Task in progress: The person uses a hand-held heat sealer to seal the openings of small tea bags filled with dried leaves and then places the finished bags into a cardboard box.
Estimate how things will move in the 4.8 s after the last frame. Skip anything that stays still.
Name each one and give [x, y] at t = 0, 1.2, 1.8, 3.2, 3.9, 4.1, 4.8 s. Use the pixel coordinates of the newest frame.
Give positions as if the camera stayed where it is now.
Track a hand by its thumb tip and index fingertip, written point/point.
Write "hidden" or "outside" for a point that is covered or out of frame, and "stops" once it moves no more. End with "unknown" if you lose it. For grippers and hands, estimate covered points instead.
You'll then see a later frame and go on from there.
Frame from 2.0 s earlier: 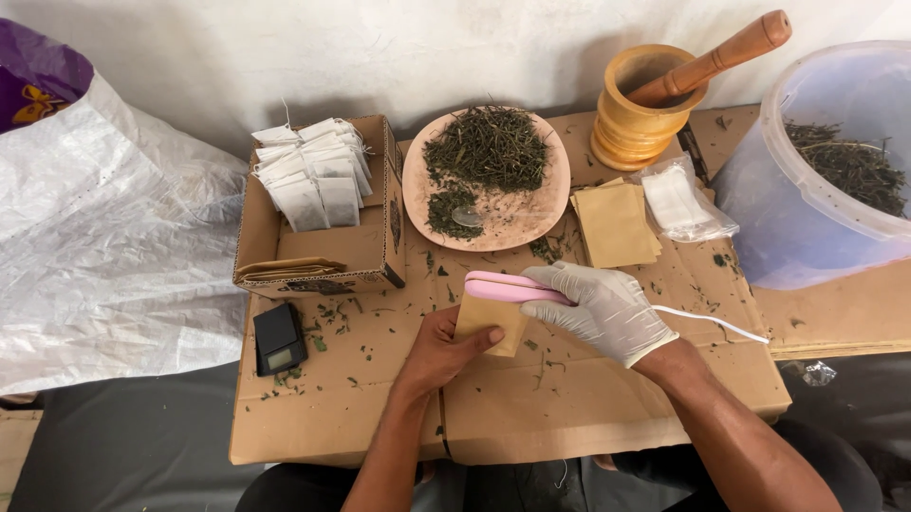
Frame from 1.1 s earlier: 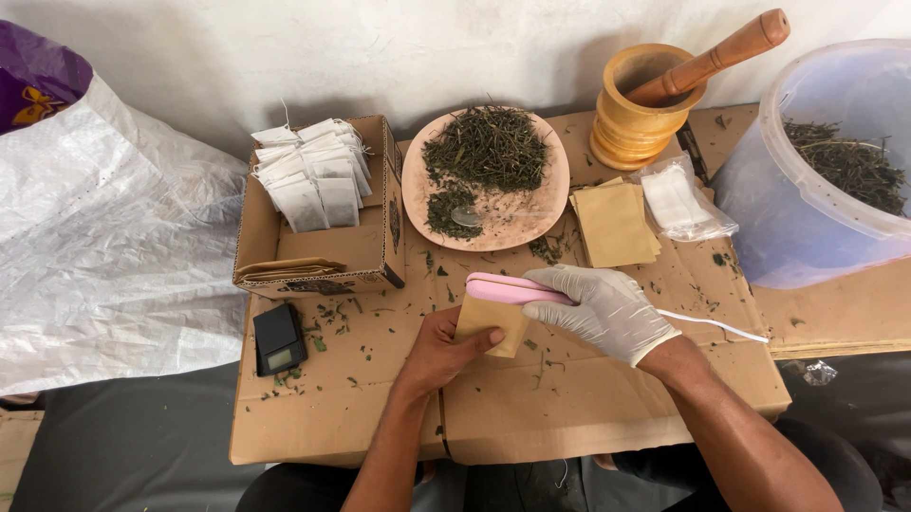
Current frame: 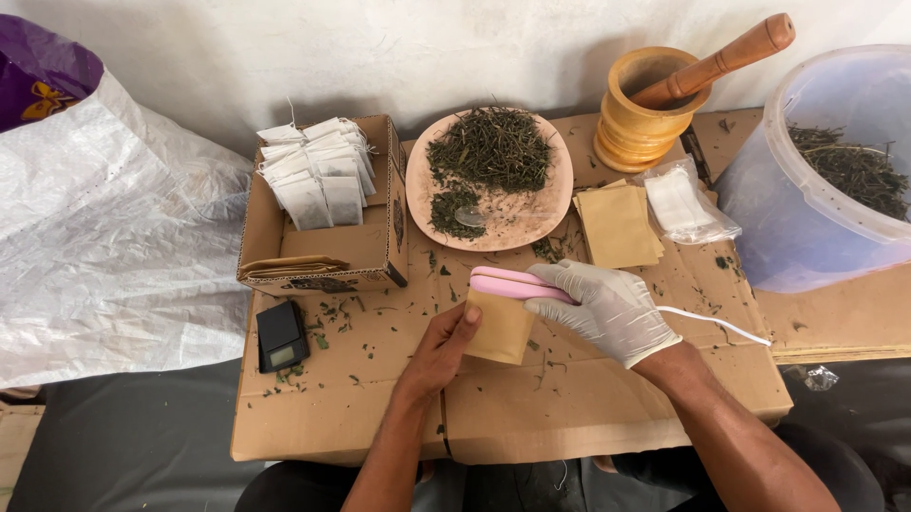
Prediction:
pink hand-held heat sealer: [528, 286] [522, 289] [582, 272] [565, 308] [544, 314] stops
brown paper pouch: [498, 326] [500, 321] [471, 285] [475, 273] [491, 271] [472, 268] [401, 258]
left hand: [477, 307]/[506, 316] [470, 304]/[495, 313] [433, 289]/[456, 301] [437, 285]/[460, 280] [436, 287]/[400, 240] [481, 295]/[490, 269] [358, 274]/[375, 253]
right hand: [529, 307]/[531, 271] [525, 308]/[527, 270] [588, 296]/[597, 250] [558, 298]/[563, 275] [525, 270]/[530, 267] [517, 288]/[524, 282] [520, 285]/[519, 274]

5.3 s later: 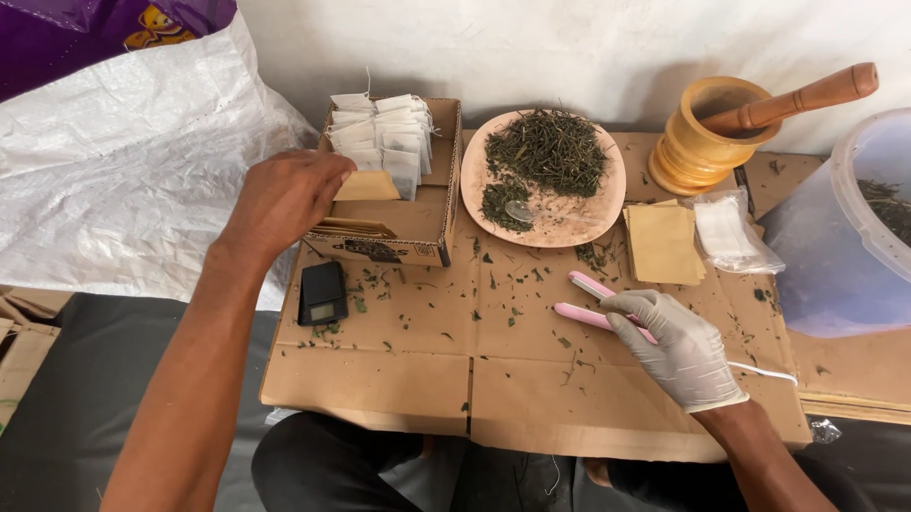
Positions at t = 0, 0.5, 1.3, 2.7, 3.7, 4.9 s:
brown paper pouch: [363, 189] [363, 213] [363, 224] stops
white tea bag with string: [401, 172] [401, 172] [401, 172] [401, 178] [579, 291] [590, 306]
left hand: [337, 179]/[348, 173] [346, 204]/[347, 204] [351, 207]/[359, 206] [395, 160]/[396, 158] [574, 271]/[578, 268] [592, 324]/[583, 263]
right hand: [615, 316]/[612, 305] [597, 327]/[588, 318] [617, 301]/[609, 292] [638, 295]/[631, 287] [578, 277]/[586, 253] [593, 276]/[589, 281]

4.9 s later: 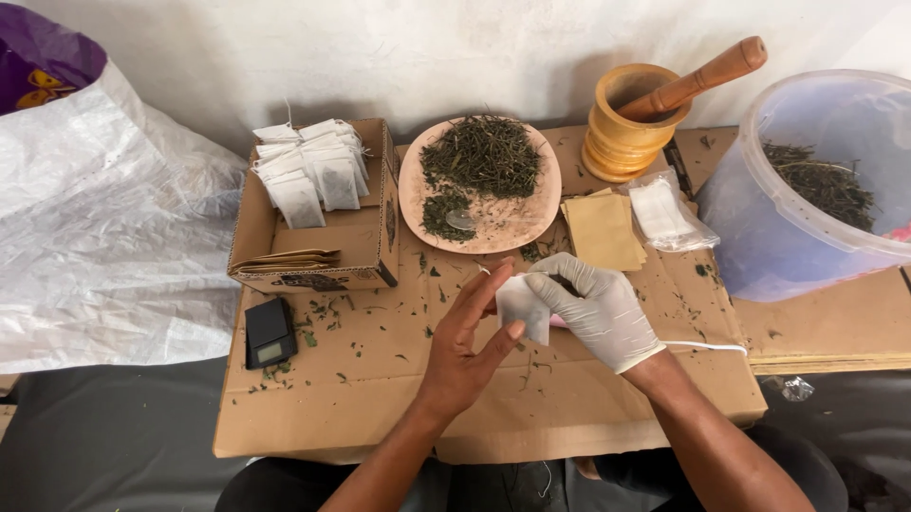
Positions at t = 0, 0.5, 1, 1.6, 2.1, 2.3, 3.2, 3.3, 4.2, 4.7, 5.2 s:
pink hand-held heat sealer: [562, 314] [562, 314] [562, 305] [563, 281] [517, 291] [509, 299] [501, 302] stops
white tea bag with string: [522, 309] [483, 305] [450, 315] [453, 304] [458, 317] [467, 318] [473, 322] stops
left hand: [521, 327]/[506, 267] [480, 307]/[463, 258] [453, 321]/[440, 269] [455, 314]/[440, 258] [469, 322]/[450, 268] [476, 322]/[460, 271] [480, 324]/[460, 268] [480, 324]/[461, 269] [471, 326]/[464, 281] [470, 329]/[459, 279] [466, 326]/[457, 278]
right hand: [521, 278]/[520, 283] [540, 283]/[546, 262] [567, 335]/[583, 287] [551, 317]/[520, 254] [516, 321]/[517, 274] [512, 327]/[513, 281] [503, 322]/[501, 283] stops

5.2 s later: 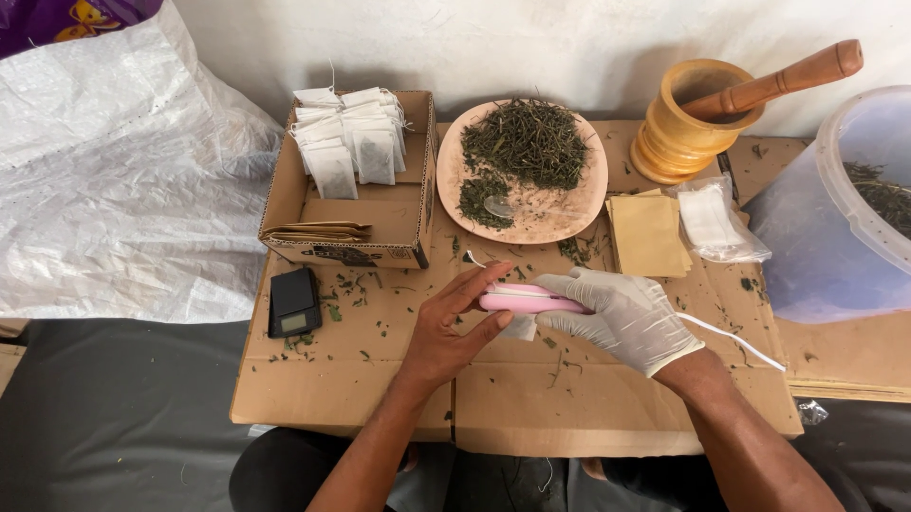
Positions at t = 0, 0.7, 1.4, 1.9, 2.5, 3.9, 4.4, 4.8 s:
pink hand-held heat sealer: [535, 299] [533, 297] [533, 298] [530, 293] [530, 291] [534, 250] [526, 233] [527, 233]
white tea bag with string: [517, 321] [515, 318] [515, 317] [512, 313] [512, 311] [511, 263] [499, 247] [500, 246]
left hand: [509, 318]/[504, 267] [509, 314]/[499, 262] [509, 316]/[496, 260] [503, 312]/[460, 240] [511, 299]/[512, 282] [516, 256]/[518, 241] [507, 239]/[511, 245] [509, 237]/[511, 245]
right hand: [543, 322]/[538, 282] [544, 319]/[539, 278] [543, 319]/[534, 278] [542, 313]/[536, 276] [543, 309]/[538, 274] [545, 268]/[543, 233] [529, 249]/[531, 213] [531, 249]/[533, 217]

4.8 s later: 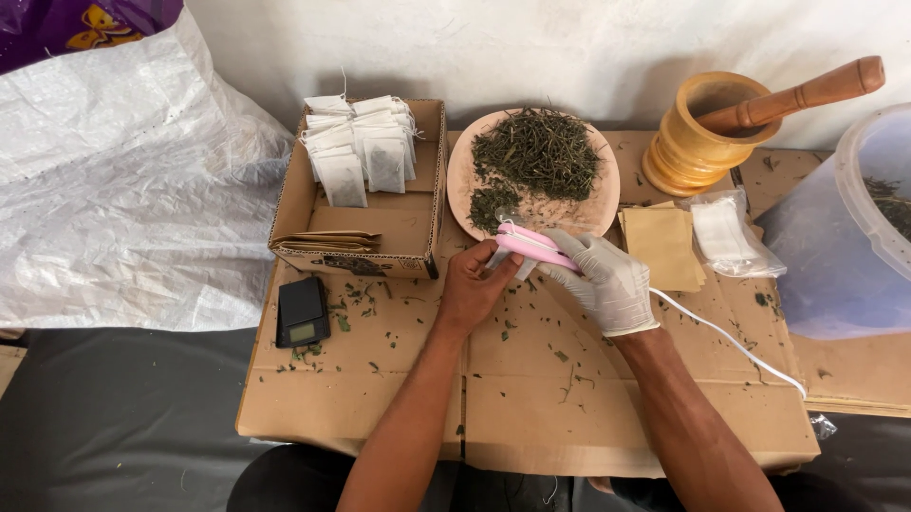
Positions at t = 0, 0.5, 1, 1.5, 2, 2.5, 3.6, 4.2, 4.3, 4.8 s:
pink hand-held heat sealer: [539, 247] [539, 247] [540, 247] [540, 248] [541, 247] [542, 250] [588, 261] [606, 330] [608, 333] [613, 335]
left hand: [523, 251]/[524, 260] [520, 248]/[523, 255] [521, 249]/[522, 254] [521, 243]/[522, 251] [519, 247]/[521, 252] [522, 253]/[524, 250] [511, 247]/[513, 244] stops
right hand: [543, 263]/[547, 231] [542, 262]/[547, 232] [542, 263]/[547, 231] [542, 265]/[548, 234] [536, 266]/[546, 234] [534, 269]/[549, 241] [579, 288]/[587, 234] [606, 357]/[607, 311] stops

